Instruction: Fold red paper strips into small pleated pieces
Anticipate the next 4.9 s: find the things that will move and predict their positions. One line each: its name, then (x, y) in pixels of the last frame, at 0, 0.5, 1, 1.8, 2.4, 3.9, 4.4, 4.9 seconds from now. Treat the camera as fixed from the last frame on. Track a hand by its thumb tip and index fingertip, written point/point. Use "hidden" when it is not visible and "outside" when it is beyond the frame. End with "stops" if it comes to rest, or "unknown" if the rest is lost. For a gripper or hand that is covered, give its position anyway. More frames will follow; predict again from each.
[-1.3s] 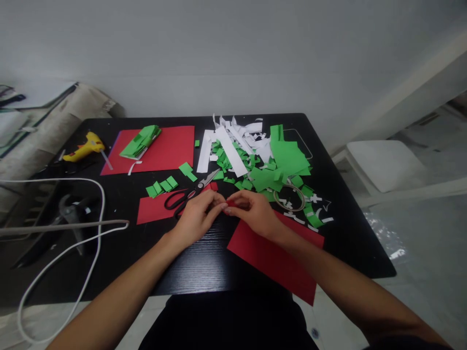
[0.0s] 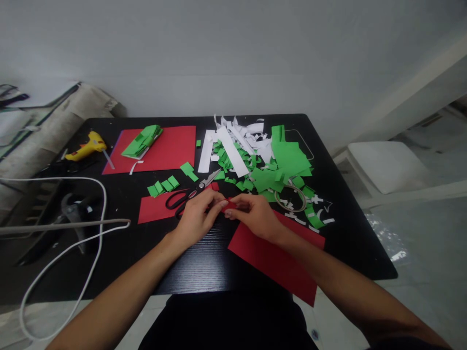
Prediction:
small pleated red paper piece: (228, 205) (170, 176) (171, 178) (171, 182) stops
long red paper strip: (171, 204) (171, 204) (188, 203) (183, 244) (212, 265) (229, 232) (216, 224) (218, 219)
left hand: (225, 202)/(225, 206) (167, 169)/(166, 176) (183, 187)/(181, 189) (189, 208)/(186, 198) (201, 213)/(201, 209) unknown
right hand: (223, 213)/(224, 207) (227, 206)/(227, 202) (224, 213)/(220, 212) (215, 231)/(212, 225) (214, 234)/(213, 220) (235, 194)/(238, 191) (234, 195)/(234, 199) (233, 193)/(236, 198)

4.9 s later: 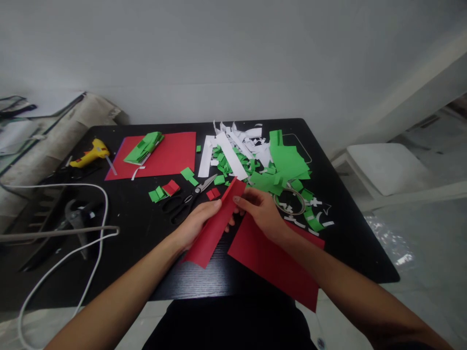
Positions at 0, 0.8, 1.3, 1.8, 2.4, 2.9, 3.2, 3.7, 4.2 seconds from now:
long red paper strip: (217, 223) (219, 237) (210, 251) (207, 253) (202, 249) stops
left hand: (223, 199)/(233, 213) (235, 213)/(236, 215) (233, 210)/(229, 216) (232, 209)/(227, 217) (227, 207)/(225, 215) (229, 207)/(225, 216) (230, 208)/(225, 216) (228, 209)/(224, 217) (228, 211)/(222, 219)
right hand: (232, 197)/(236, 202) (233, 197)/(235, 190) (228, 206)/(233, 203) (228, 207)/(231, 206) (226, 215)/(226, 203) (226, 214)/(228, 205) (227, 214)/(228, 208) (226, 215)/(228, 209) (226, 218)/(229, 213)

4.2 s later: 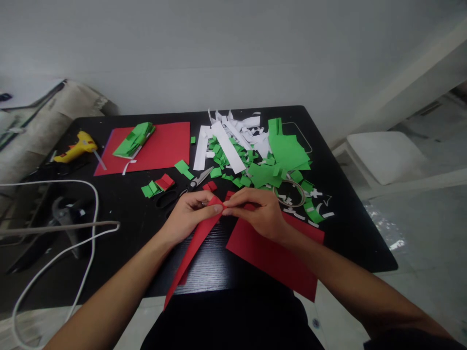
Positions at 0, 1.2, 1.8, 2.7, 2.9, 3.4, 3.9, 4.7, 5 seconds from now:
long red paper strip: (196, 244) (193, 245) (193, 245) (192, 245) (193, 245) (192, 247) (201, 249) (211, 243) (211, 236)
left hand: (224, 205)/(219, 213) (223, 207)/(218, 215) (224, 207)/(219, 214) (224, 208)/(218, 214) (224, 207)/(219, 214) (223, 206)/(219, 213) (220, 197)/(219, 214) (225, 204)/(221, 213) (223, 206)/(218, 212)
right hand: (222, 213)/(225, 207) (222, 212)/(222, 206) (222, 212)/(223, 207) (221, 212)/(224, 208) (221, 212)/(224, 208) (223, 207)/(227, 210) (226, 206)/(230, 210) (228, 198)/(233, 205) (232, 192)/(236, 199)

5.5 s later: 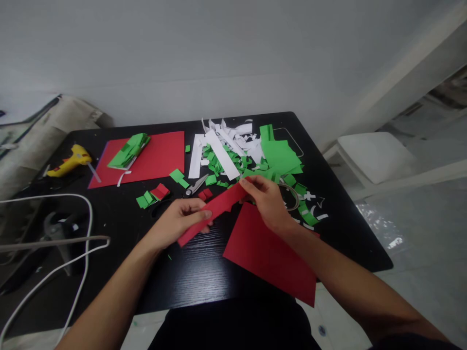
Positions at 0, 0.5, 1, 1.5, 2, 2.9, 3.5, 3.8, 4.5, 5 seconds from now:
long red paper strip: (213, 210) (208, 199) (233, 239) (239, 251) (240, 253) (245, 255) (246, 255) stops
left hand: (214, 212)/(210, 219) (181, 184)/(178, 191) (217, 208)/(210, 220) (223, 218)/(217, 230) (224, 220)/(220, 230) (217, 217)/(222, 209) (218, 220)/(222, 213) stops
right hand: (238, 180)/(240, 187) (227, 204)/(229, 208) (215, 218)/(218, 218) (218, 213)/(219, 206) (219, 216)/(225, 207) (220, 214)/(226, 207) (219, 217)/(223, 209) stops

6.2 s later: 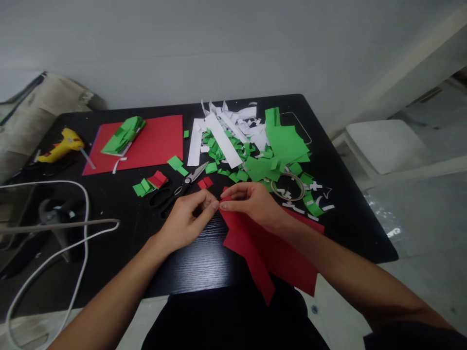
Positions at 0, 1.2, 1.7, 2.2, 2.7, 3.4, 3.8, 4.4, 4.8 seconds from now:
long red paper strip: (249, 247) (243, 239) (236, 226) (228, 214) (215, 235) (217, 241) (218, 240) (214, 241) (213, 226)
left hand: (218, 203)/(215, 212) (210, 196)/(208, 204) (204, 185)/(202, 192) (191, 185)/(191, 188) (209, 222)/(203, 234) (203, 244)/(206, 227) (201, 248)/(206, 247) (199, 241)/(208, 235) (200, 223)/(209, 224)
right hand: (218, 208)/(221, 199) (217, 200)/(220, 208) (215, 204)/(217, 216) (217, 206)/(220, 213) (216, 230)/(218, 235) (232, 234)/(240, 243) (231, 222)/(236, 231) (225, 235)/(219, 231) (227, 218)/(220, 219)

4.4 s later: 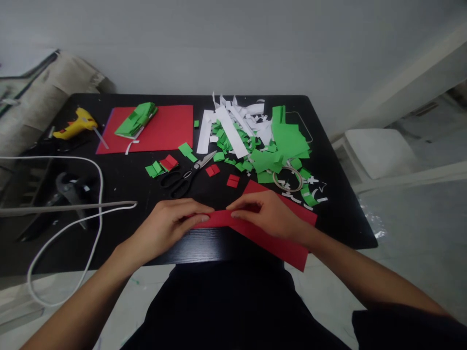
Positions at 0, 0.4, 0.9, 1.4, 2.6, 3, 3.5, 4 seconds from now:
long red paper strip: (220, 219) (218, 209) (220, 208) (217, 209) stops
left hand: (207, 218)/(215, 214) (207, 204)/(214, 206) (204, 208)/(215, 206) (205, 227)/(217, 209) (211, 230)/(224, 213) (187, 236)/(199, 220) (172, 238)/(180, 225) (187, 218)/(186, 218)
right hand: (231, 214)/(225, 211) (231, 202)/(224, 203) (233, 201)/(226, 206) (230, 219)/(222, 217) (245, 218)/(231, 209) (246, 217)/(232, 209) (245, 217)/(230, 209) (236, 215)/(231, 211)

